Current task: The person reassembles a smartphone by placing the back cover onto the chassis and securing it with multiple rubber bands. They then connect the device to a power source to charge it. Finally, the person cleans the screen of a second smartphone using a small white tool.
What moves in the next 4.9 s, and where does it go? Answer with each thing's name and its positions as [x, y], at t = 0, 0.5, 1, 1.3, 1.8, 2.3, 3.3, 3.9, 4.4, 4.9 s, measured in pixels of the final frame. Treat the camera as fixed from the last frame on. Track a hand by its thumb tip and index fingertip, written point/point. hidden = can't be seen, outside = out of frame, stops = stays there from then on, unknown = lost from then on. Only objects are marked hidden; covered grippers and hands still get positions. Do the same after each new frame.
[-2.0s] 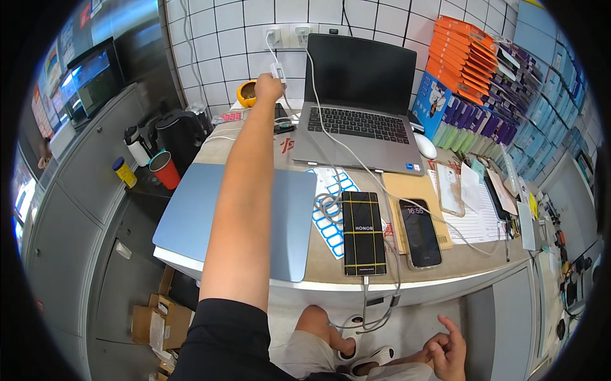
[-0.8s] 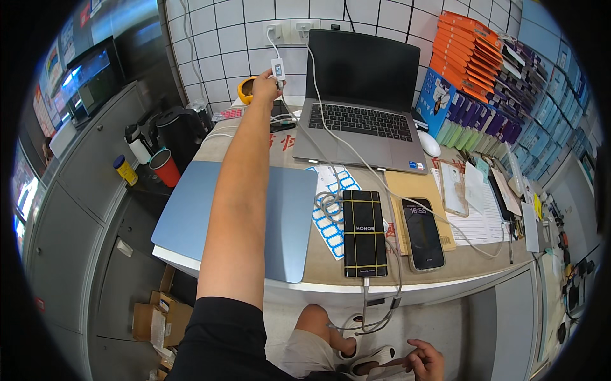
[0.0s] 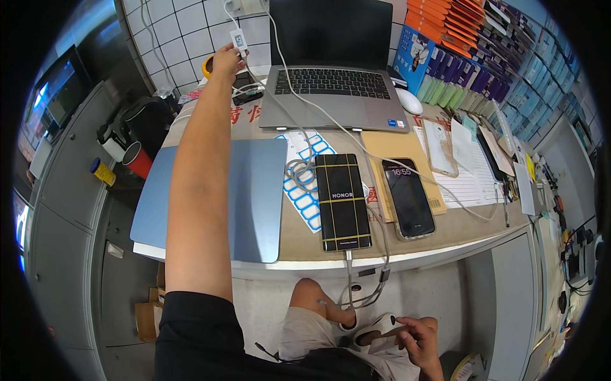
left hand: [236, 49]/[235, 42] [238, 45]/[238, 38] [237, 48]/[235, 42] [237, 47]/[238, 41] [234, 45]/[235, 40] [237, 52]/[238, 48] [227, 50]/[233, 45] [238, 52]/[239, 52] [221, 48]/[223, 52] [216, 96]/[213, 77]
right hand: [402, 333]/[399, 321] [403, 330]/[399, 319] [400, 330]/[396, 320] [400, 331]/[396, 320] [397, 332]/[392, 320] [394, 332]/[389, 321] [393, 332]/[388, 321] [394, 333]/[390, 321] [399, 331]/[392, 323] [426, 348]/[423, 337]

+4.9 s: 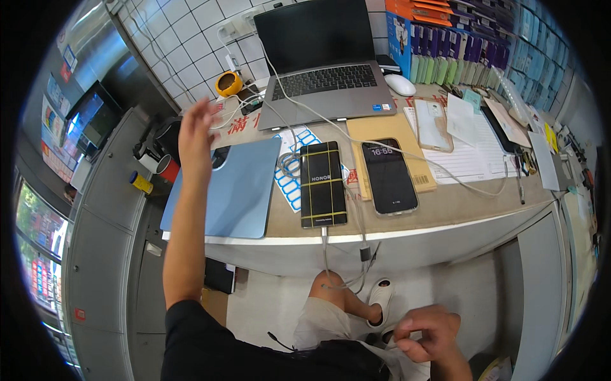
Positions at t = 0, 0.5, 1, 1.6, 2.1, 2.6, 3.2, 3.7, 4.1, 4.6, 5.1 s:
left hand: [207, 114]/[206, 100] [253, 292]/[253, 273] [398, 356]/[412, 335] unknown

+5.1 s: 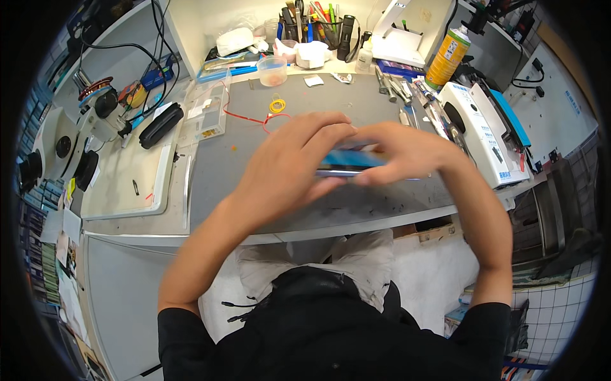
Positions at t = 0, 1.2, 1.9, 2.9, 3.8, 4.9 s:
purple Honor smartphone: [348, 162] [326, 143] [324, 142] [330, 153] stops
white pry tool with metal blade: [313, 81] [313, 81] [313, 81] [313, 81] [318, 81] [367, 122]
left hand: [336, 171]/[351, 136] [315, 156]/[307, 129] [310, 150]/[306, 127] [297, 182]/[307, 134] [327, 183]/[330, 139] [317, 179]/[320, 132]
right hand: [359, 182]/[338, 148] [461, 332]/[479, 322] [473, 369]/[468, 345] [424, 158]/[427, 147] [336, 89]/[328, 78] [367, 134]/[369, 124]

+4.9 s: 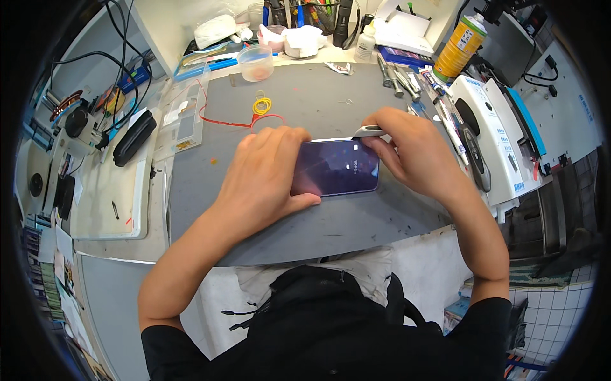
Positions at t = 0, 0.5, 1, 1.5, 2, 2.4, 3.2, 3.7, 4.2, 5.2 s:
purple Honor smartphone: [325, 168] [329, 170] [334, 175] [334, 173] [330, 170] [329, 170] [335, 173] [335, 174] [328, 169] [314, 174]
white pry tool with metal blade: [369, 131] [371, 136] [379, 154] [382, 153] [377, 146] [373, 150] [374, 133] [371, 135] [363, 123] [332, 121]
left hand: [308, 195]/[309, 141] [306, 201]/[315, 142] [309, 202]/[318, 152] [307, 197]/[318, 147] [304, 198]/[318, 141] [305, 194]/[317, 142] [305, 198]/[320, 146] [305, 197]/[319, 147] [305, 194]/[314, 141] [296, 210]/[297, 148]
right hand: [369, 142]/[371, 128] [374, 143]/[374, 134] [387, 162]/[381, 149] [390, 157]/[382, 145] [383, 152]/[378, 140] [380, 153]/[374, 142] [375, 143]/[382, 128] [375, 143]/[381, 127] [365, 131]/[351, 95] [334, 21]/[356, 5]

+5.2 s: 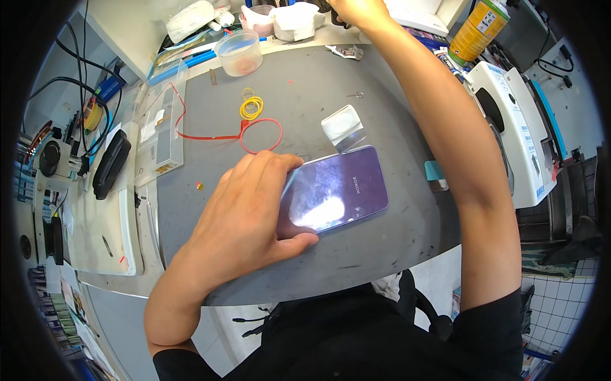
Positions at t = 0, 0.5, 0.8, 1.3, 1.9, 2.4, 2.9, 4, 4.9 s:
white pry tool with metal blade: [344, 128] [344, 128] [344, 128] [344, 128] [344, 128] [344, 128] [344, 128] [368, 138] [369, 167]
small needle-tip squeeze bottle: hidden hidden hidden [366, 20] [419, 142] [421, 137] [438, 127] [413, 82] [413, 82]
right hand: outside outside outside [357, 18]/[377, 6] [425, 154]/[417, 119] [436, 148]/[419, 116] [433, 139]/[437, 100] [376, 158]/[355, 125] [384, 182]/[364, 160]

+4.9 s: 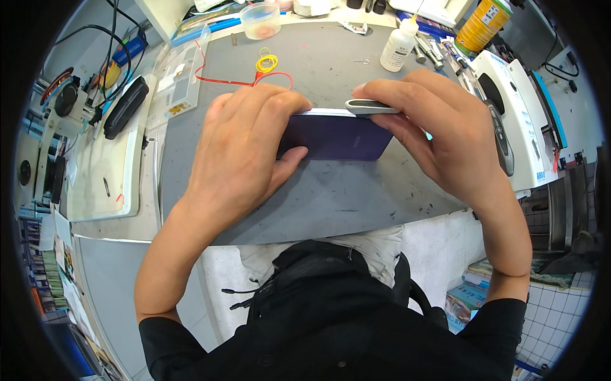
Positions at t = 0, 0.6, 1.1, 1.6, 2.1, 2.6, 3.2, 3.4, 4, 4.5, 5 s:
purple Honor smartphone: [327, 135] [329, 137] [329, 137] [331, 138] [329, 138] [328, 137] [326, 135] [320, 137] [301, 121] stops
white pry tool with metal blade: [369, 107] [364, 98] [361, 96] [358, 96] [351, 97] [346, 96] [337, 93] [333, 100] [287, 112] [281, 90] [305, 76]
left hand: [289, 147]/[302, 106] [290, 146]/[302, 108] [289, 147]/[303, 109] [290, 147]/[304, 110] [288, 149]/[300, 106] [294, 145]/[304, 108] [296, 146]/[305, 105] [300, 147]/[301, 104] [282, 124]/[281, 101] [285, 84]/[276, 78] [292, 79]/[267, 90]
right hand: [382, 118]/[363, 87] [377, 108]/[357, 77] [373, 109]/[360, 76] [367, 117]/[360, 85] [364, 112]/[352, 87] [355, 111]/[341, 76] [348, 105]/[335, 75] [348, 112]/[327, 73] [476, 73]/[472, 69] [439, 81]/[429, 69] [448, 81]/[442, 71]

